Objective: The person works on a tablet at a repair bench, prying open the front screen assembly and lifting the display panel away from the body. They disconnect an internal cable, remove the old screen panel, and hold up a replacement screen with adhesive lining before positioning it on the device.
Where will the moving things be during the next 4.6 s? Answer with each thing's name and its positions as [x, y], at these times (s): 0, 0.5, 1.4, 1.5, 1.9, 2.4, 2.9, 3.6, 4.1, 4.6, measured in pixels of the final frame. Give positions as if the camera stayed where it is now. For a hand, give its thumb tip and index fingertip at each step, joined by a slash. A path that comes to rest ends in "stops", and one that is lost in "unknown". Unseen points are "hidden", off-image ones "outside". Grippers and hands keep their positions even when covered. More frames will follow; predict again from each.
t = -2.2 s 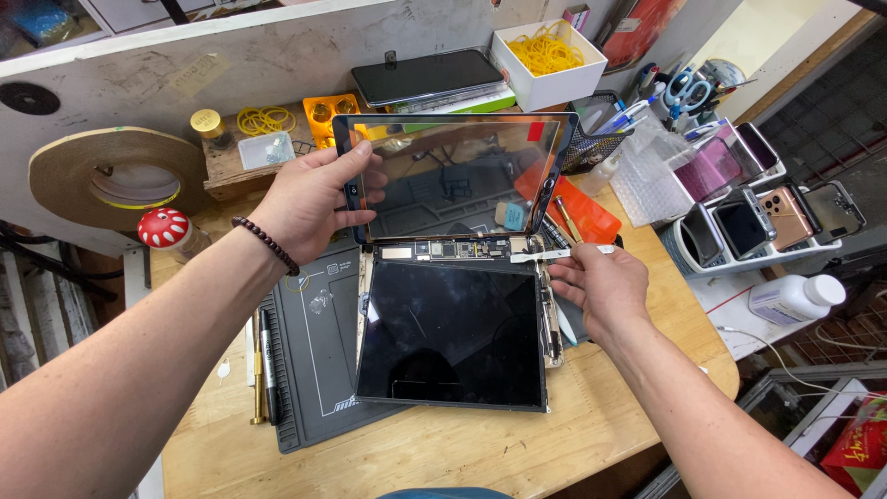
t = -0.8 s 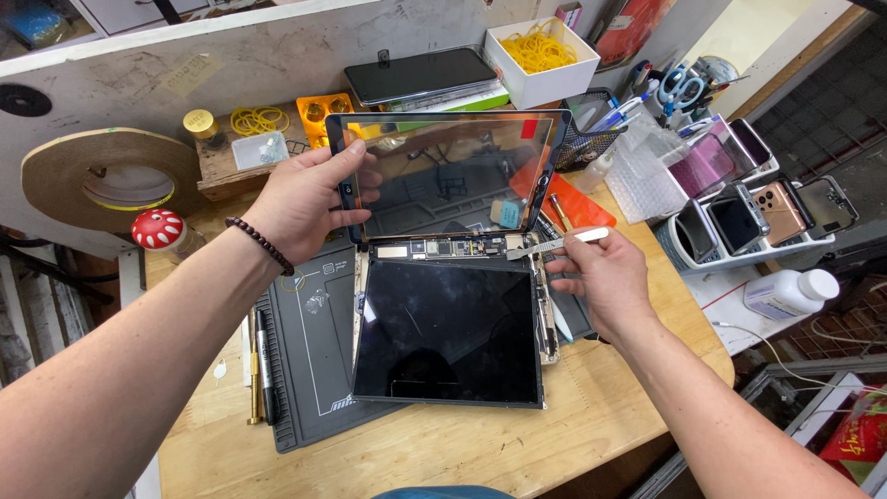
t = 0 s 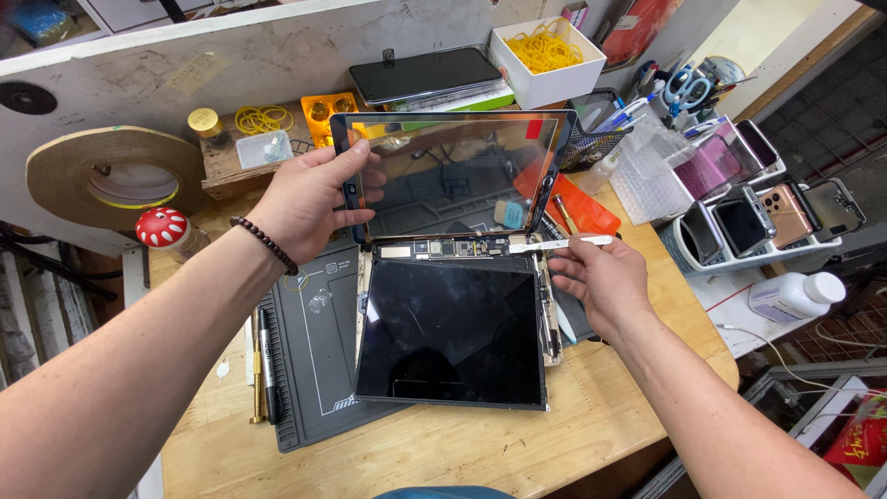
glass touchscreen panel: [450, 173] [452, 171] [438, 159] [437, 157] [423, 159] [399, 162] [391, 161] [404, 170] [409, 172] [405, 156]
flat metal pry tool: [560, 244] [559, 244] [573, 277] [567, 269] hidden hidden hidden hidden hidden [568, 288]
left hand: [360, 145]/[372, 160] [362, 143]/[374, 158] [355, 140]/[368, 153] [354, 137]/[368, 151] [343, 141]/[356, 153] [320, 144]/[337, 155] [309, 142]/[328, 156] [318, 149]/[335, 161] [323, 150]/[339, 163] [296, 134]/[321, 148]
right hand: [574, 240]/[572, 242] [576, 240]/[573, 243] [574, 247]/[577, 253] [579, 239]/[586, 243] [494, 236]/[497, 230] [472, 238]/[478, 235] [470, 236]/[475, 242] [485, 248]/[490, 243] [492, 246]/[499, 243] [537, 226]/[547, 225]

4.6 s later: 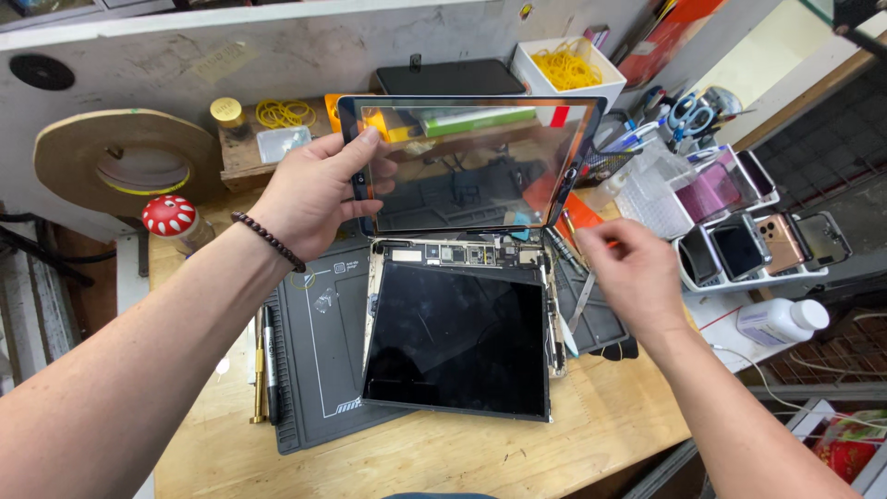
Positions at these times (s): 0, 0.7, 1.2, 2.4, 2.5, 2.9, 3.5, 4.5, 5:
glass touchscreen panel: [468, 164] [496, 197] [456, 245] [427, 271] [430, 271] [448, 247] [444, 236] [430, 240] [429, 252]
left hand: [366, 133]/[383, 149] [338, 162]/[355, 184] [301, 246]/[332, 228] [254, 268]/[304, 254] [256, 267]/[305, 253] [265, 234]/[311, 222] [271, 234]/[312, 224] [270, 239]/[306, 229] [272, 241]/[310, 231]
right hand: [580, 240]/[588, 240] [663, 191]/[619, 181] [619, 261]/[578, 245] [584, 299]/[546, 264] [588, 299]/[549, 264] [632, 269]/[578, 240] [635, 236]/[606, 240] [615, 242]/[580, 243] [630, 237]/[568, 235]

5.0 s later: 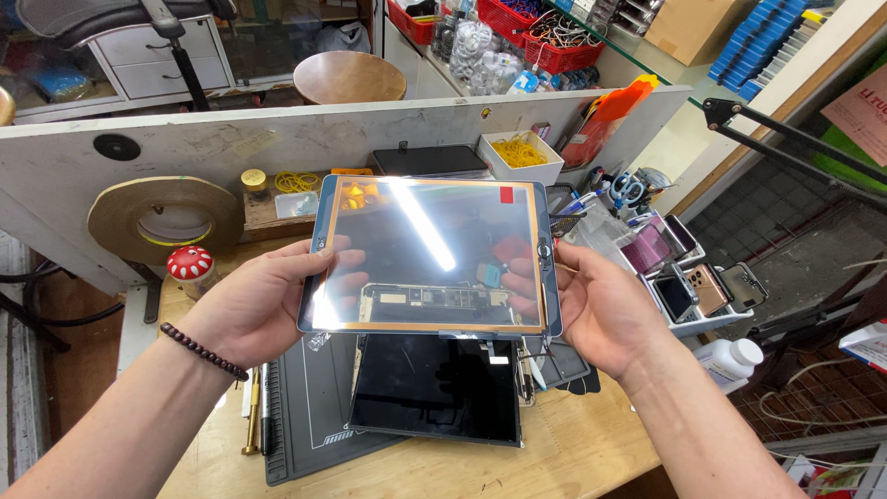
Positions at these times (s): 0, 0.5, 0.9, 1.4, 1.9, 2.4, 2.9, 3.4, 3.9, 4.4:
glass touchscreen panel: [431, 256] [430, 249] [433, 246] [460, 279] [586, 434] outside outside outside outside hidden
left hand: [326, 247]/[347, 245] [324, 242]/[346, 239] [333, 237]/[353, 235] [377, 222]/[394, 227] [515, 355]/[534, 356] outside outside outside outside [553, 396]/[555, 399]
right hand: [560, 243]/[523, 247] [544, 262]/[529, 246] [547, 256]/[535, 244] [582, 299]/[554, 281] outside/[748, 496] outside outside outside outside [593, 382]/[598, 372]

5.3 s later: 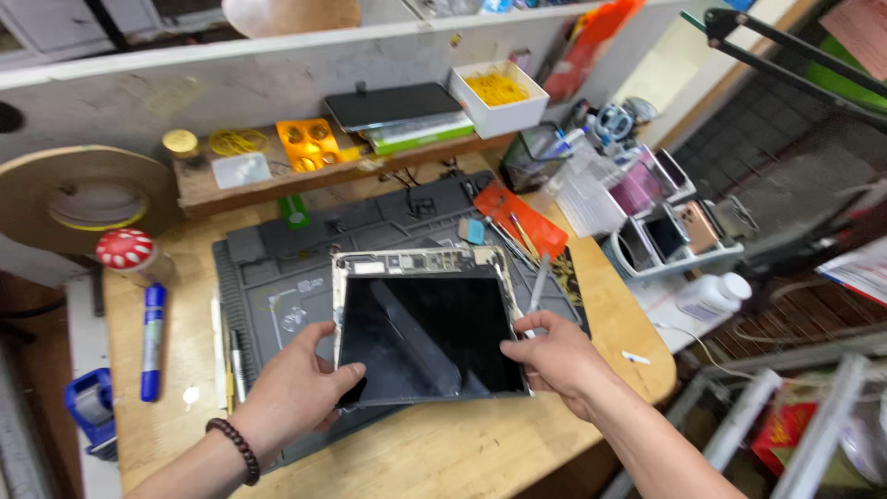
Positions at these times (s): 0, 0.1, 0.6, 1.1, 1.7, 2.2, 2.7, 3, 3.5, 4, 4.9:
black LCD display panel: [430, 337] [429, 332] [442, 304] [482, 214] [629, 206] [562, 188] [497, 195] [491, 205] [499, 215] [483, 228] [465, 251]
opened tablet body: [427, 319] [427, 319] [427, 319] [427, 319] [418, 320] [420, 329] [410, 341] stops
left hand: [364, 368]/[332, 331] [364, 358]/[336, 337] [372, 302]/[378, 308] [373, 196]/[394, 246] [390, 248]/[379, 258] [358, 283]/[353, 293] [429, 207]/[427, 217] [428, 221]/[428, 226] [438, 226]/[438, 216] [419, 245]/[421, 244] [414, 253]/[408, 250]
right hand: [505, 346]/[512, 332] [504, 346]/[509, 327] [450, 377]/[443, 279] [537, 252]/[525, 220] [649, 227]/[640, 214] [597, 215]/[589, 198] [546, 228]/[543, 203] [534, 239]/[532, 216] [523, 252]/[531, 240] [512, 262]/[518, 250] [498, 282]/[497, 271]

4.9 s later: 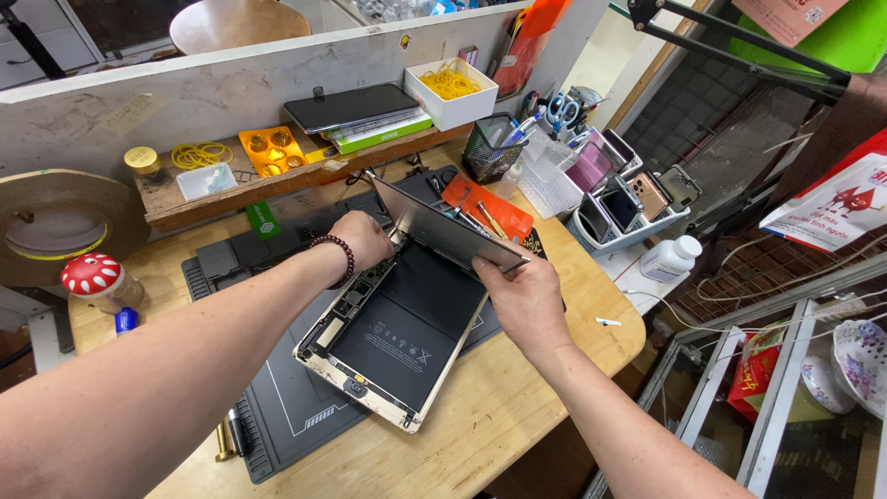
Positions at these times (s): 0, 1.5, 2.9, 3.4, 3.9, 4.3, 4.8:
black LCD display panel: [443, 229] [439, 231] [440, 222] [423, 261] [441, 231] [435, 227] [424, 244]
right hand: [477, 263]/[474, 253] [477, 266]/[474, 257] [477, 255]/[476, 244] [470, 288]/[464, 261] [476, 263]/[475, 252] [475, 264]/[473, 251] [469, 276]/[463, 255]

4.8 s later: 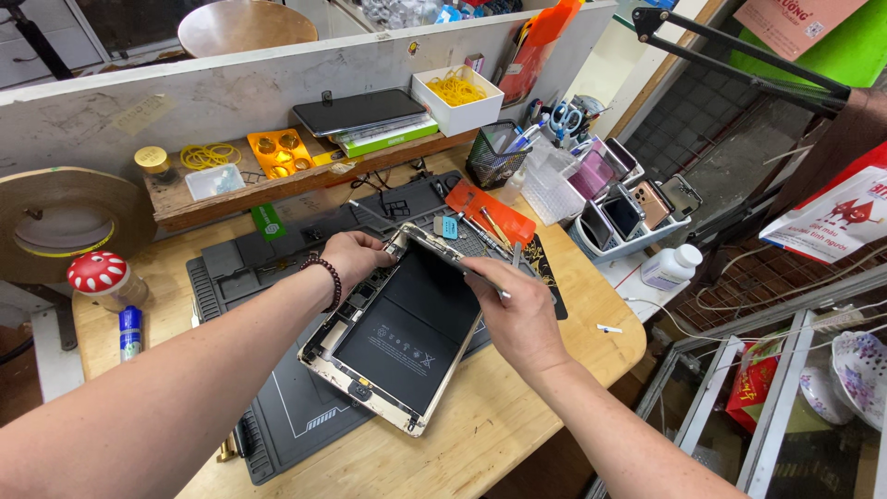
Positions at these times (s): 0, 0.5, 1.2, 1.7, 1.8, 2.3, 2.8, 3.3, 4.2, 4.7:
black LCD display panel: [427, 249] [437, 248] [422, 263] [433, 255] [430, 258] [422, 267] [406, 315] [404, 324] [411, 315] [411, 292]
opened tablet body: [401, 331] [401, 331] [401, 331] [401, 331] [401, 331] [401, 331] [401, 331] [401, 331] [412, 321] [416, 297]
left hand: [395, 260]/[386, 253] [394, 260]/[384, 251] [397, 260]/[389, 241] [400, 264]/[394, 243] [402, 264]/[395, 244] [366, 252]/[372, 238] [324, 308]/[326, 314] [324, 336]/[320, 333] [307, 339]/[318, 344] [321, 268]/[319, 254]
right hand: [471, 282]/[466, 261] [474, 279]/[469, 258] [467, 292]/[461, 268] [471, 285]/[468, 264] [470, 287]/[466, 265] [470, 306]/[460, 278] [464, 349]/[438, 312] [467, 368]/[439, 327] [447, 241]/[442, 232] [474, 259]/[474, 245]

